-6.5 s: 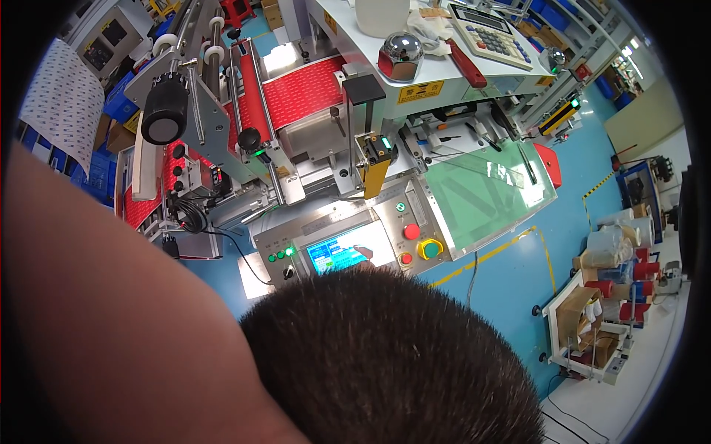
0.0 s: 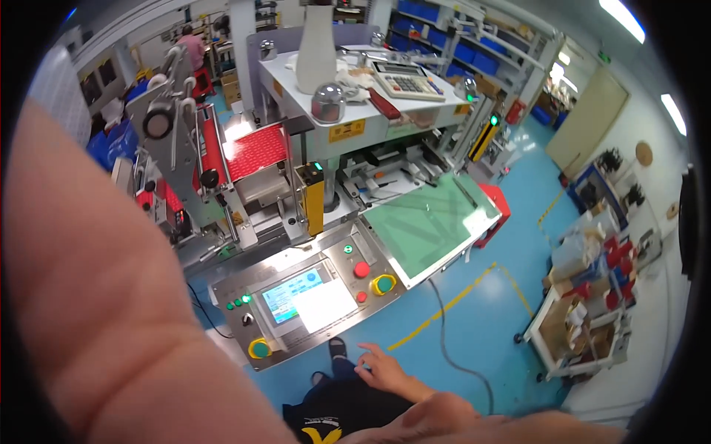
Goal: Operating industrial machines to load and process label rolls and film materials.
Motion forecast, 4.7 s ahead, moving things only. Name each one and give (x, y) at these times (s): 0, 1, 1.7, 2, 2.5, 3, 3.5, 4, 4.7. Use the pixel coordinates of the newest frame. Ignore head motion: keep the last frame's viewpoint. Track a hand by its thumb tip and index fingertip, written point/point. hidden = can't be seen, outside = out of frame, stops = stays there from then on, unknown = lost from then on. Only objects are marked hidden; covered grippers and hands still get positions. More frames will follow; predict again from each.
red printed tape web: (156, 202) (156, 202) (156, 202) (156, 202) (101, 239) (108, 231) (96, 242) (140, 272) hidden
right hand: (358, 368)/(362, 364) (429, 317)/(430, 311) (336, 339)/(340, 335) (306, 327)/(308, 323) (251, 353)/(254, 353) (240, 371)/(243, 371) (278, 379)/(282, 378) (433, 353)/(437, 352) (507, 272)/(510, 270)

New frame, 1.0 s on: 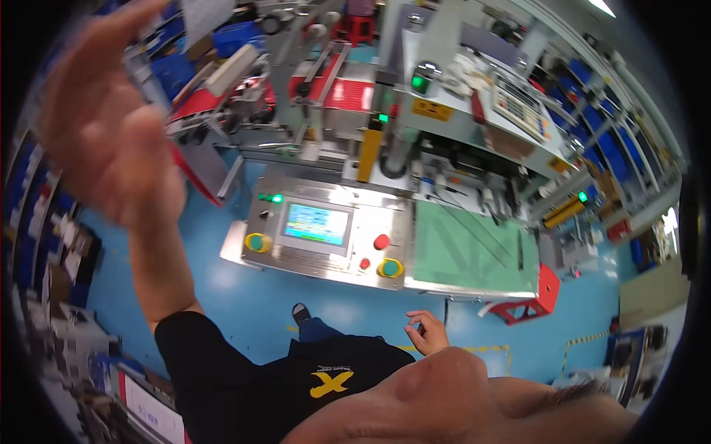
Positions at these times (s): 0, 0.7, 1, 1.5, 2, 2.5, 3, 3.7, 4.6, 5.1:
red printed tape web: (200, 104) (200, 104) (200, 104) (217, 84) (227, 83) (215, 80) (231, 99) hidden hidden hidden
left hand: (174, 99)/(146, 30) (208, 111)/(207, 106) (222, 105)/(221, 96) (246, 102)/(246, 89) (249, 100)/(251, 87) (201, 78)/(205, 76) (362, 219)/(368, 214) (492, 244)/(493, 236) (504, 258)/(502, 251) (526, 248)/(525, 244)
right hand: (407, 328)/(413, 324) (323, 268)/(328, 266) (310, 239)/(314, 236) (256, 225)/(258, 225) (237, 232)/(239, 233) (255, 259)/(259, 260) (380, 351)/(383, 352) (499, 349)/(502, 350) (564, 290)/(565, 290) (601, 208)/(602, 206)

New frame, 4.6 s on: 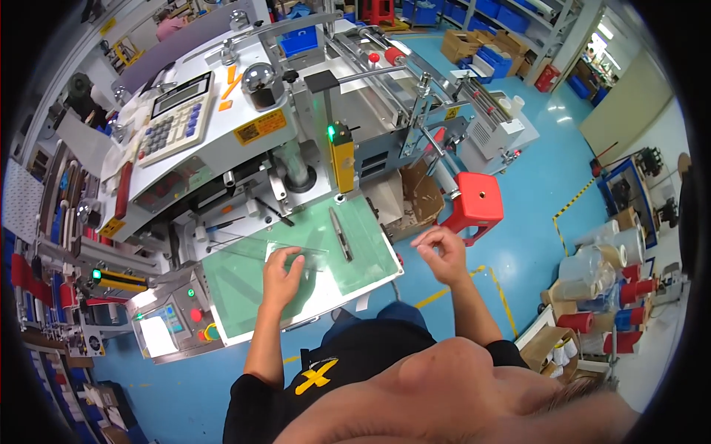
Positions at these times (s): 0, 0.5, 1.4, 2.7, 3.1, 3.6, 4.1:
left hand: (301, 259)/(298, 251) (319, 231)/(317, 227) (356, 101)/(337, 92) (360, 99)/(334, 95) (359, 100)/(333, 95) (363, 99)/(338, 93) (362, 97)/(338, 93)
right hand: (422, 246)/(425, 244) (448, 72)/(447, 69) (442, 160)/(435, 162) (464, 128)/(467, 143) (455, 142)/(461, 156) (444, 166)/(437, 170) (469, 65)/(462, 62)

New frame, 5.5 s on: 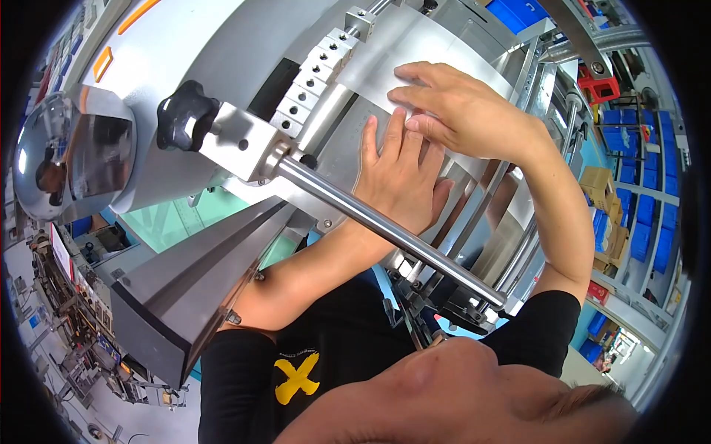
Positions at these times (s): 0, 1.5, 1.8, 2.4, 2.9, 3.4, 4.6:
right hand: (418, 122)/(402, 94) (427, 5)/outside (421, 5)/(426, 4) (421, 11)/(433, 5) (390, 107)/(387, 79) (396, 117)/(385, 86) (408, 114)/(389, 83)

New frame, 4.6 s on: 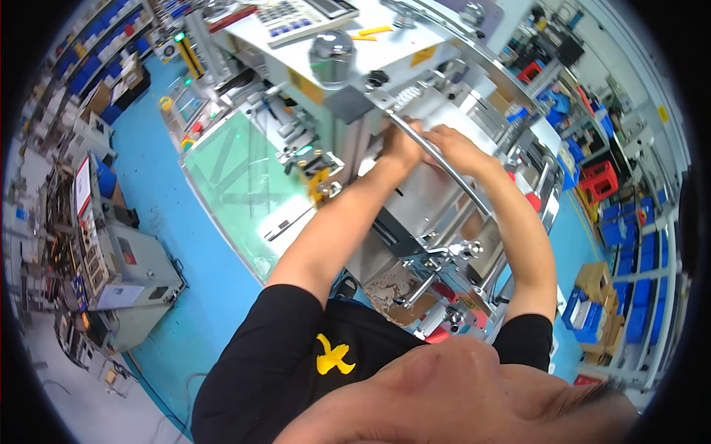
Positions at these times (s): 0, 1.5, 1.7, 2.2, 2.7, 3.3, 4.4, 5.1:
red printed tape web: hidden (207, 11) (207, 11) (207, 11) (207, 11) (207, 11) (225, 12) (222, 10)
left hand: (422, 133)/(416, 132) (185, 248)/(194, 239) (173, 201)/(181, 196) (143, 141)/(150, 138) (147, 96)/(153, 95) (192, 37)/(195, 38) (232, 15)/(232, 15) (231, 11)/(232, 12)
right hand: (431, 157)/(423, 137) (97, 237)/(99, 236) (79, 218)/(83, 231) (96, 137)/(95, 145) (119, 79)/(117, 79) (165, 44)/(170, 41) (171, 31)/(176, 37) (172, 27)/(177, 32)

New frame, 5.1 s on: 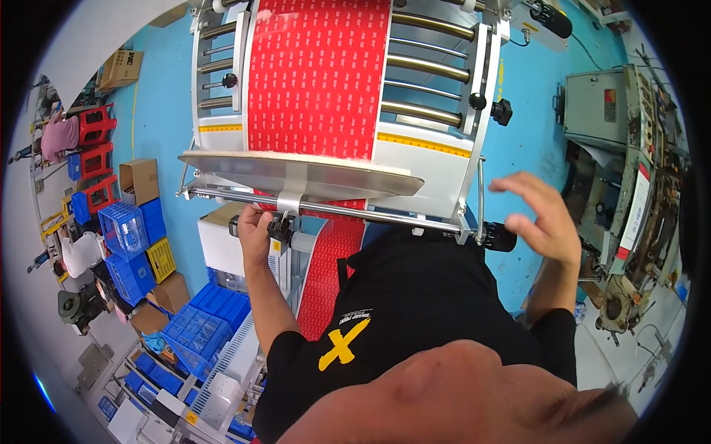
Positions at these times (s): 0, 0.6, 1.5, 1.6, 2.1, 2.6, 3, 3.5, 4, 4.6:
white guide bar with black knob: (479, 82) (479, 82) (479, 82) (479, 82) (479, 82) (431, 67) (395, 61) stops
red printed tape web: (317, 89) (316, 93) (313, 92) (313, 89) (320, 65) (315, 58) (316, 54) (316, 50) (315, 48) (315, 68)
left hand: (268, 211)/(268, 205) (271, 211)/(268, 207) (255, 302)/(261, 271) (284, 221)/(278, 193) (337, 124)/(322, 102) (340, 123)/(326, 101) (343, 127)/(334, 96) (343, 128)/(333, 98) (342, 122)/(327, 99) (248, 65)/(229, 84)
right hand: (501, 232)/(497, 188) (407, 137)/(376, 125) (402, 138)/(377, 125) (403, 139)/(377, 125) (417, 129)/(397, 109) (433, 99)/(423, 79) (411, 88)/(390, 65) (395, 87)/(392, 70) (391, 90)/(402, 70) (397, 91)/(393, 70)

